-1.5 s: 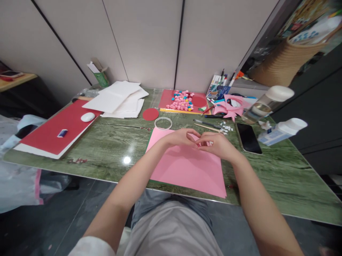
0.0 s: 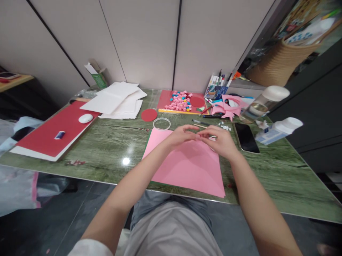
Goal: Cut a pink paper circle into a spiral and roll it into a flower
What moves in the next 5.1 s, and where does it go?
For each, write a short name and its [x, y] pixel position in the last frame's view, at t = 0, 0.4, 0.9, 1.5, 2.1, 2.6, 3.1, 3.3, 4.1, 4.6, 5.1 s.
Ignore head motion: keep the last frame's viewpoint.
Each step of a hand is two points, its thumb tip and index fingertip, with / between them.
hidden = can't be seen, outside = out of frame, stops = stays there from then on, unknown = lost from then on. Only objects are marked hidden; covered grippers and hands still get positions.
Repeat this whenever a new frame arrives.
pink rolled paper flower: [197, 137] [199, 136] [196, 148] [201, 136] [197, 146] [199, 145] [200, 141] [199, 138] [198, 136] [197, 137] [197, 141]
left hand: [199, 137]/[200, 130] [200, 136]/[199, 128] [196, 150]/[200, 140] [200, 137]/[200, 130] [197, 147]/[200, 138] [200, 147]/[203, 139] [202, 143]/[203, 135] [202, 139]/[202, 132] [195, 139]/[197, 132] [195, 139]/[197, 131] [195, 143]/[198, 135]
right hand: [200, 138]/[197, 136] [201, 137]/[198, 134] [198, 150]/[195, 148] [201, 138]/[200, 135] [198, 148]/[194, 145] [199, 147]/[196, 144] [200, 143]/[197, 141] [201, 139]/[200, 137] [204, 137]/[201, 132] [201, 137]/[199, 133] [201, 141]/[198, 138]

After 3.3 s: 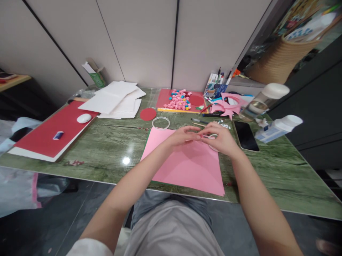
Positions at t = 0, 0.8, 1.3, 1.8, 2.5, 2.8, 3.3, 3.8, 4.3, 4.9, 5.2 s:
left hand: [201, 138]/[201, 131] [194, 138]/[196, 130] [194, 138]/[196, 130] [194, 142]/[196, 133] [194, 144]/[196, 135] [194, 143]/[197, 136] [194, 144]/[196, 136] [197, 138]/[197, 129] [199, 134]/[197, 125] [197, 142]/[199, 131] [196, 142]/[199, 131]
right hand: [200, 138]/[199, 136] [203, 136]/[200, 130] [200, 136]/[198, 132] [199, 140]/[197, 137] [200, 141]/[197, 138] [200, 140]/[198, 138] [199, 141]/[198, 138] [203, 132]/[200, 131] [205, 130]/[203, 128] [202, 138]/[199, 134] [202, 140]/[199, 135]

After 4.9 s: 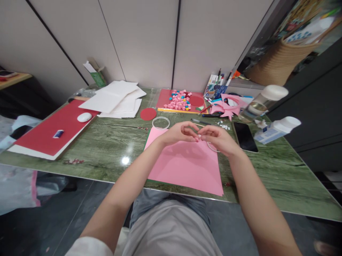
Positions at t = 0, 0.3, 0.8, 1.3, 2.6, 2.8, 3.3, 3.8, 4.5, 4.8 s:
pink rolled paper flower: [198, 138] [199, 139] [198, 141] [196, 139] [194, 145] [195, 148] [196, 146] [193, 140] [193, 143] [192, 144]
left hand: [196, 141]/[199, 131] [196, 142]/[198, 131] [195, 143]/[199, 133] [193, 141]/[197, 131] [191, 147]/[198, 137] [192, 149]/[197, 141] [192, 147]/[198, 138] [191, 143]/[196, 134] [191, 144]/[196, 135] [191, 146]/[195, 137]
right hand: [201, 138]/[199, 134] [201, 140]/[199, 136] [200, 142]/[201, 139] [200, 141]/[198, 138] [198, 144]/[198, 147] [197, 145]/[197, 149] [198, 142]/[198, 146] [198, 139]/[196, 141] [197, 140]/[195, 142] [197, 142]/[195, 144]

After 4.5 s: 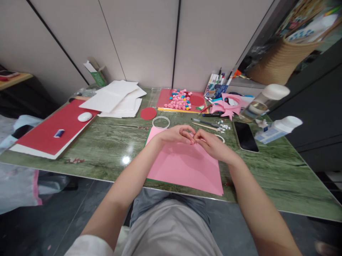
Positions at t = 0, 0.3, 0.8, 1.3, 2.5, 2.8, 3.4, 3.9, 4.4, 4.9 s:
pink rolled paper flower: [193, 142] [192, 144] [191, 146] [191, 147] [191, 145] [191, 144] [192, 143] [193, 141] [193, 131] [194, 127]
left hand: [191, 143]/[196, 135] [190, 145]/[195, 137] [190, 148]/[194, 139] [190, 149]/[195, 140] [190, 148]/[196, 139] [191, 147]/[196, 138] [191, 146]/[197, 136] [191, 143]/[197, 132] [191, 130]/[191, 123] [191, 127]/[191, 120]
right hand: [197, 140]/[195, 142] [196, 142]/[195, 143] [196, 144]/[196, 146] [194, 144]/[196, 146] [195, 144]/[195, 146] [194, 142]/[195, 144] [195, 140]/[196, 142] [214, 126]/[212, 127] [229, 127]/[227, 124] [198, 131]/[197, 133]

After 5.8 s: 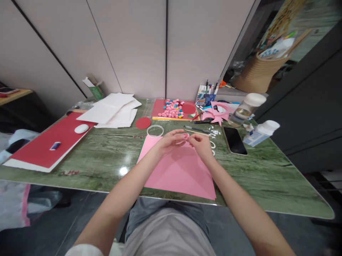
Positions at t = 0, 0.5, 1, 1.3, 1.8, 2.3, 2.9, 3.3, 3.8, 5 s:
pink rolled paper flower: [187, 137] [187, 138] [187, 137] [187, 138] [188, 139] [188, 138] [189, 138] [190, 133] [180, 136] [178, 142]
left hand: [184, 137]/[184, 131] [184, 137]/[185, 131] [184, 137]/[185, 131] [184, 138]/[185, 132] [185, 139]/[186, 131] [185, 139]/[186, 131] [185, 138]/[185, 131] [187, 136]/[185, 129] [180, 139]/[177, 133] [177, 144]/[174, 139]
right hand: [189, 138]/[190, 143] [190, 139]/[190, 144] [191, 136]/[190, 140] [192, 137]/[191, 140] [191, 138]/[192, 141] [190, 139]/[192, 141] [191, 138]/[194, 141] [193, 134]/[193, 135] [184, 135]/[184, 135] [181, 142]/[182, 145]

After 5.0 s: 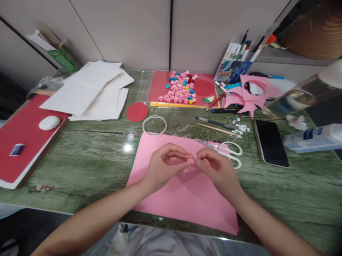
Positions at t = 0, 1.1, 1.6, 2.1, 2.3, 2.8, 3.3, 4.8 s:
left hand: [190, 166]/[185, 154] [193, 174]/[199, 171] [188, 166]/[192, 160] [188, 168]/[191, 156] [187, 167]/[190, 153] [186, 167]/[189, 151] [188, 168]/[187, 151] [191, 167]/[184, 152]
right hand: [195, 160]/[197, 165] [197, 163]/[204, 170] [200, 169]/[198, 163] [199, 170]/[196, 167] [197, 170]/[192, 165] [196, 168]/[188, 167] [198, 169]/[192, 165] [197, 165]/[197, 164]

